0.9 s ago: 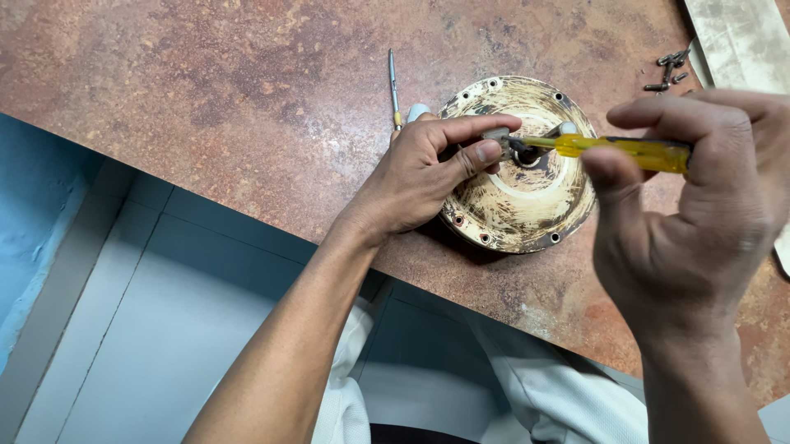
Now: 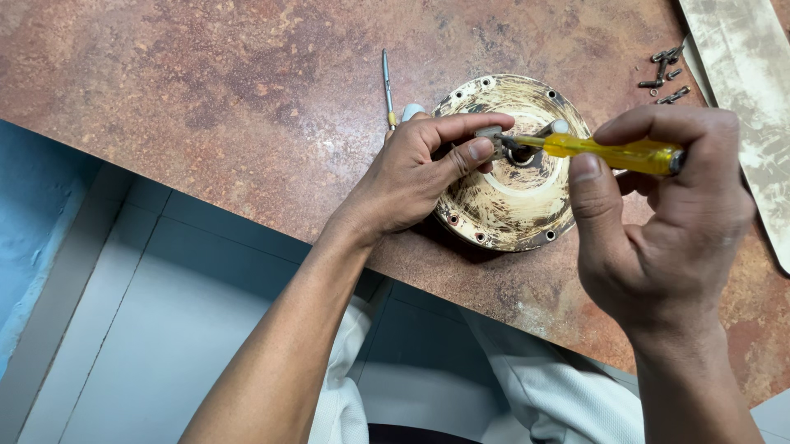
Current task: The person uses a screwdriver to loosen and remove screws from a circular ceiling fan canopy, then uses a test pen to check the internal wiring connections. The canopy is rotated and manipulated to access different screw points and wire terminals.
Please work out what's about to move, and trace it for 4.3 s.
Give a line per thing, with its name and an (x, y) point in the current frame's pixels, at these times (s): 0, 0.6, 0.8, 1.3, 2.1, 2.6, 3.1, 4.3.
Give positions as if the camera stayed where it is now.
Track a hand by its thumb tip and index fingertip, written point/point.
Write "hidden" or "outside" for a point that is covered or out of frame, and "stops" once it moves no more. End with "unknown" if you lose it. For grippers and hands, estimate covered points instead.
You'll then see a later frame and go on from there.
yellow-handled screwdriver: (592, 150) (584, 165) (580, 170) (581, 159) (593, 132) (580, 135) (585, 140) (590, 126)
right hand: (578, 148)/(623, 140) (567, 176)/(615, 169) (558, 175)/(607, 173) (568, 163)/(615, 162) (579, 132)/(617, 105) (577, 143)/(625, 112) (568, 145)/(651, 99) (632, 146)/(696, 100)

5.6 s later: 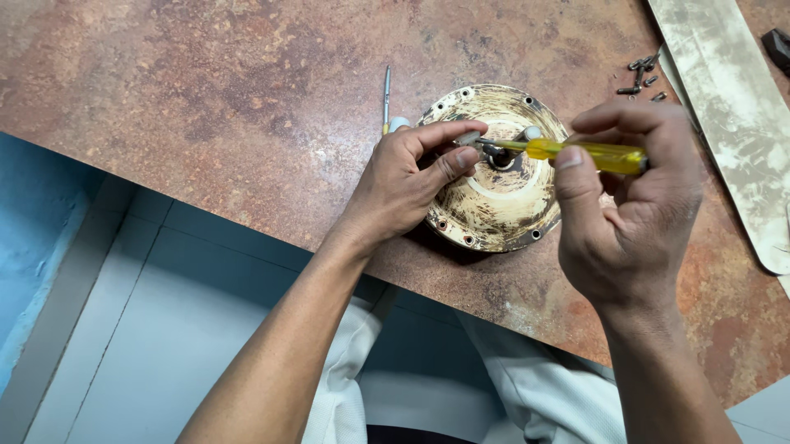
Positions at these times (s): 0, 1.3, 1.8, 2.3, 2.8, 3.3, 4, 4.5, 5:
yellow-handled screwdriver: (562, 152) (551, 179) (553, 180) (557, 178) stops
right hand: (571, 136)/(584, 130) (542, 161)/(547, 149) (532, 165)/(533, 152) (537, 165)/(549, 153) (530, 180)/(550, 168) (541, 181)/(570, 156) (536, 177)/(556, 163) (531, 167)/(573, 153) (532, 162)/(564, 155)

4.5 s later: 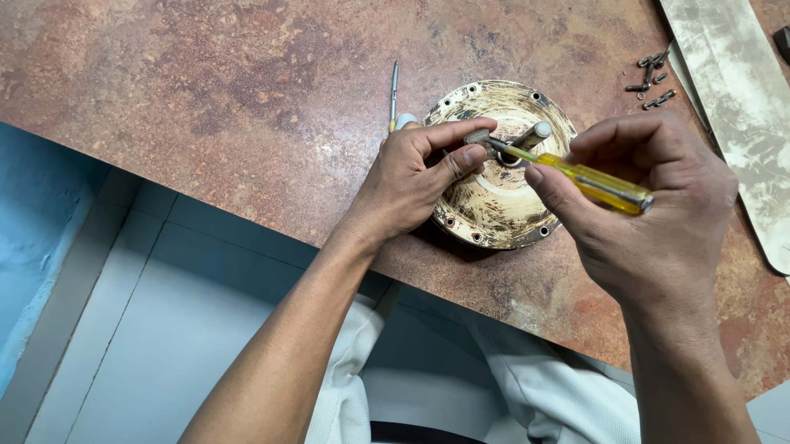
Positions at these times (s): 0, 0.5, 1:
yellow-handled screwdriver: (569, 173) (571, 176) (604, 149)
right hand: (543, 165)/(586, 151) (543, 160)/(576, 154) (580, 145)/(629, 119)

